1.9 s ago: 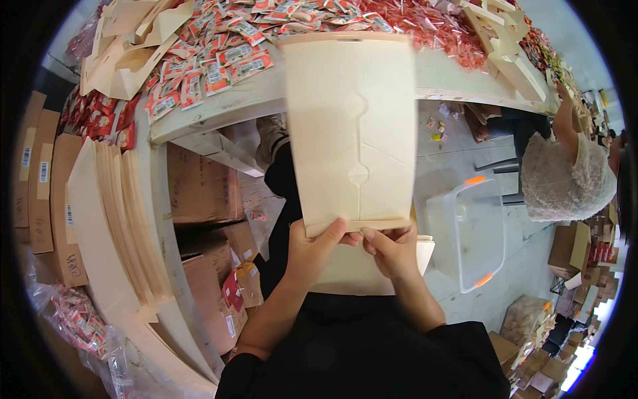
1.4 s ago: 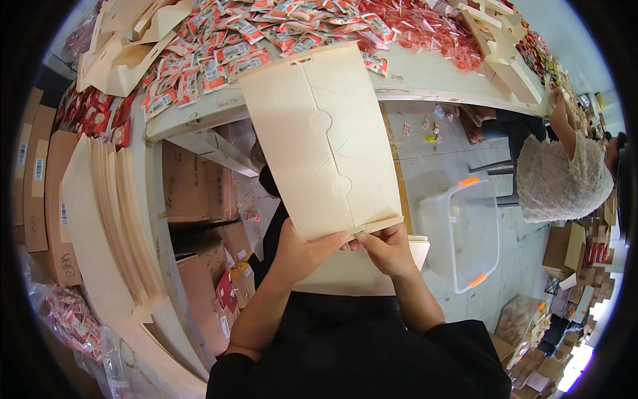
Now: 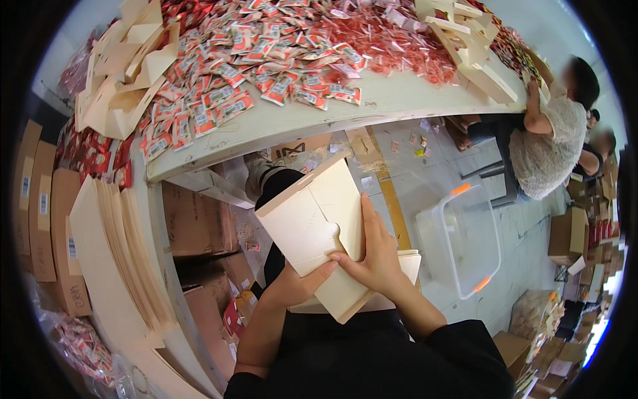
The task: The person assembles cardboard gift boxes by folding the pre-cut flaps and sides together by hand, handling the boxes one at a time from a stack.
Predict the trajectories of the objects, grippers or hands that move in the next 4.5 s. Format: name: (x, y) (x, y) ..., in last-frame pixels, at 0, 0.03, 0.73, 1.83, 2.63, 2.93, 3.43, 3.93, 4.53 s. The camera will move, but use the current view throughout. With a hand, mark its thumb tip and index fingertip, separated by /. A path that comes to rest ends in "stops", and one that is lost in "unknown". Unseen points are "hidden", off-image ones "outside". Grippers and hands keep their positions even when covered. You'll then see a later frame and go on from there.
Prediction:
cream cardboard gift box: (324, 237) (326, 235) (336, 225) (326, 256) (316, 264) (322, 254) (310, 241) (301, 247) (325, 273)
left hand: (331, 265)/(333, 240) (330, 263)/(331, 236) (343, 258)/(330, 232) (292, 262)/(311, 235) (292, 256)/(317, 229) (294, 270)/(310, 222) (314, 253)/(285, 210) (291, 250)/(268, 217) (296, 263)/(298, 232)
right hand: (335, 254)/(370, 194) (336, 251)/(370, 192) (322, 268)/(330, 230) (332, 289)/(344, 276) (309, 317)/(308, 289) (310, 310)/(307, 280) (339, 280)/(348, 259) (335, 266)/(348, 243) (353, 252)/(344, 247)

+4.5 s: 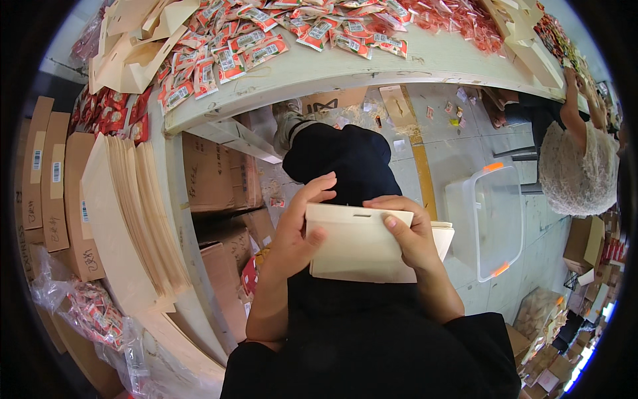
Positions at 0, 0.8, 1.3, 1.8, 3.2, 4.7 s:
cream cardboard gift box: (359, 237) (348, 238) outside hidden hidden hidden
cream cardboard gift box: (374, 269) (374, 269) (374, 269) (374, 252) (335, 174) (369, 216)
left hand: (327, 223)/(330, 189) (314, 210)/(317, 205) (268, 162)/(206, 137) (314, 234)/(304, 208) (384, 238)/(380, 213) (259, 200)/(305, 188)
right hand: (389, 216)/(378, 210) (416, 201)/(385, 187) (465, 208)/(477, 189) (439, 236)/(455, 209) (401, 209)/(396, 199) (453, 183)/(438, 188)

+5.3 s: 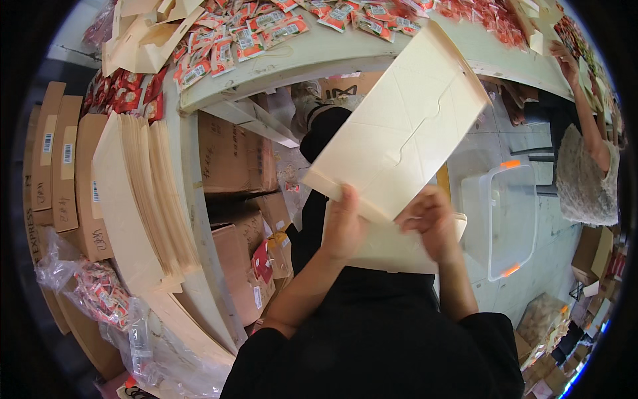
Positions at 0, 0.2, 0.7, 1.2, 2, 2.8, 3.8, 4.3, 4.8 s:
cream cardboard gift box: (404, 130) (407, 118) (369, 129) (365, 130) (377, 193) (351, 192) (365, 184) (374, 188) (342, 212)
left hand: (344, 187)/(366, 166) (371, 195)/(375, 175) (383, 210)/(382, 196) (383, 211)/(380, 191) (370, 215)/(369, 183) (353, 205)/(348, 182) (334, 216)/(336, 199) (329, 197)/(319, 167) (318, 191)/(343, 143)
right hand: (441, 211)/(414, 193) (409, 206)/(411, 195) (402, 208)/(402, 195) (400, 207)/(399, 193) (374, 221)/(423, 160) (339, 240)/(346, 204) (383, 214)/(384, 197) (373, 216)/(373, 205) (347, 257)/(353, 244)

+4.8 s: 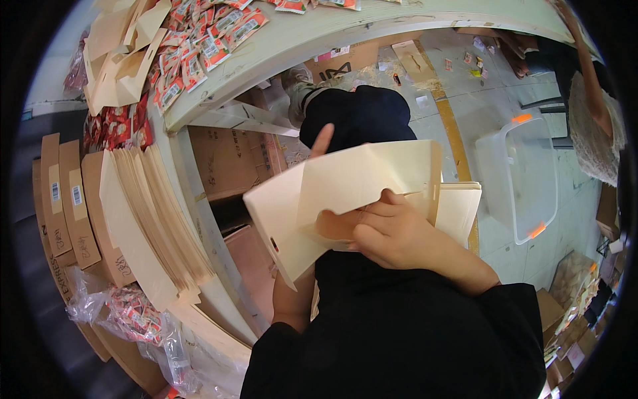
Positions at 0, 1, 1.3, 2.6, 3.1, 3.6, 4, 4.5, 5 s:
cream cardboard gift box: (344, 199) (352, 195) (346, 194) (385, 197) (163, 73) (87, 107) stops
cream cardboard gift box: (454, 211) (454, 211) (454, 211) (454, 211) (454, 211) (454, 211) (406, 223) (378, 204) (309, 147)
left hand: (310, 184)/(333, 127) (298, 207)/(329, 158) (296, 192)/(303, 152) (337, 174)/(353, 171) (110, 127)/(89, 137) (304, 173)/(280, 156) (324, 200)/(318, 174) (238, 235)/(262, 168) (360, 197)/(361, 183)
right hand: (354, 246)/(357, 233) (344, 245)/(332, 217) (388, 236)/(409, 185) (421, 150)/(400, 168) (455, 167)/(427, 120) (490, 171)/(486, 155) (476, 199)/(483, 171) (486, 172)/(457, 166) (453, 208)/(419, 166)

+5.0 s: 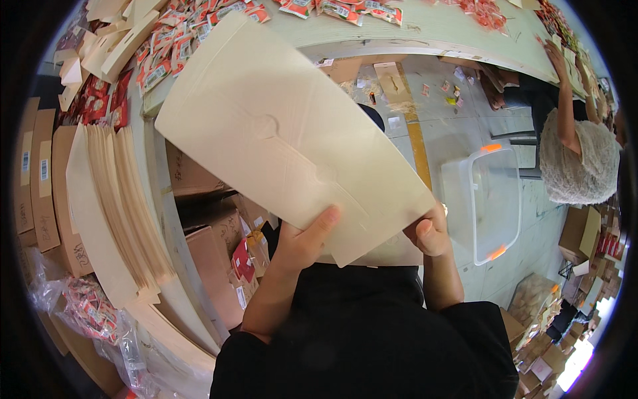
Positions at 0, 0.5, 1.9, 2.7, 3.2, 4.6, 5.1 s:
cream cardboard gift box: (294, 150) (299, 152) (331, 209) (352, 124) (296, 140) (334, 200) (351, 192)
left hand: (332, 207)/(334, 193) (356, 221)/(352, 194) (233, 196)/(281, 185) (298, 203)/(314, 171) (324, 225)/(317, 195) (325, 232)/(335, 208) (312, 213)/(308, 195)
right hand: (424, 224)/(393, 181) (390, 192)/(384, 184) (444, 169)/(429, 174) (359, 218)/(360, 195) (353, 221)/(350, 203) (332, 225)/(365, 145) (362, 234)/(373, 202)

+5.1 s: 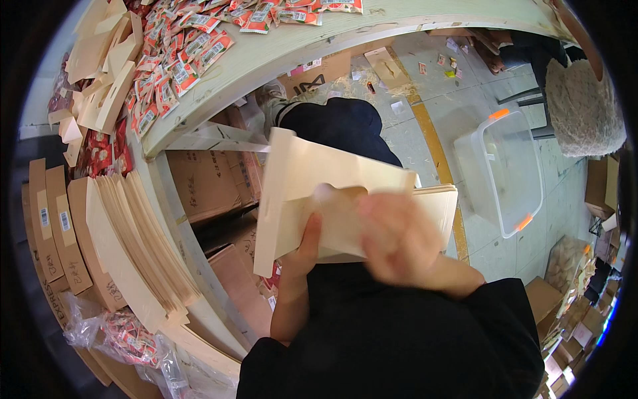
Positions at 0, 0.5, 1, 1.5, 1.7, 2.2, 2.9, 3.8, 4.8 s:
cream cardboard gift box: (331, 199) (328, 193) (346, 189) (315, 231) (316, 230) (316, 215) (305, 213) (327, 227) (53, 146)
left hand: (318, 219)/(311, 202) (322, 234)/(319, 212) (317, 218)/(291, 191) (290, 232)/(314, 189) (289, 232)/(313, 187) (270, 241)/(294, 182) (260, 209)/(255, 186) (310, 216)/(314, 201) (202, 164)/(152, 160)
right hand: (361, 234)/(359, 204) (340, 213)/(337, 191) (354, 204)/(355, 201) (322, 266)/(323, 249) (321, 271)/(307, 242) (315, 270)/(296, 244) (342, 206)/(338, 187) (384, 166)/(367, 185) (465, 167)/(469, 146)

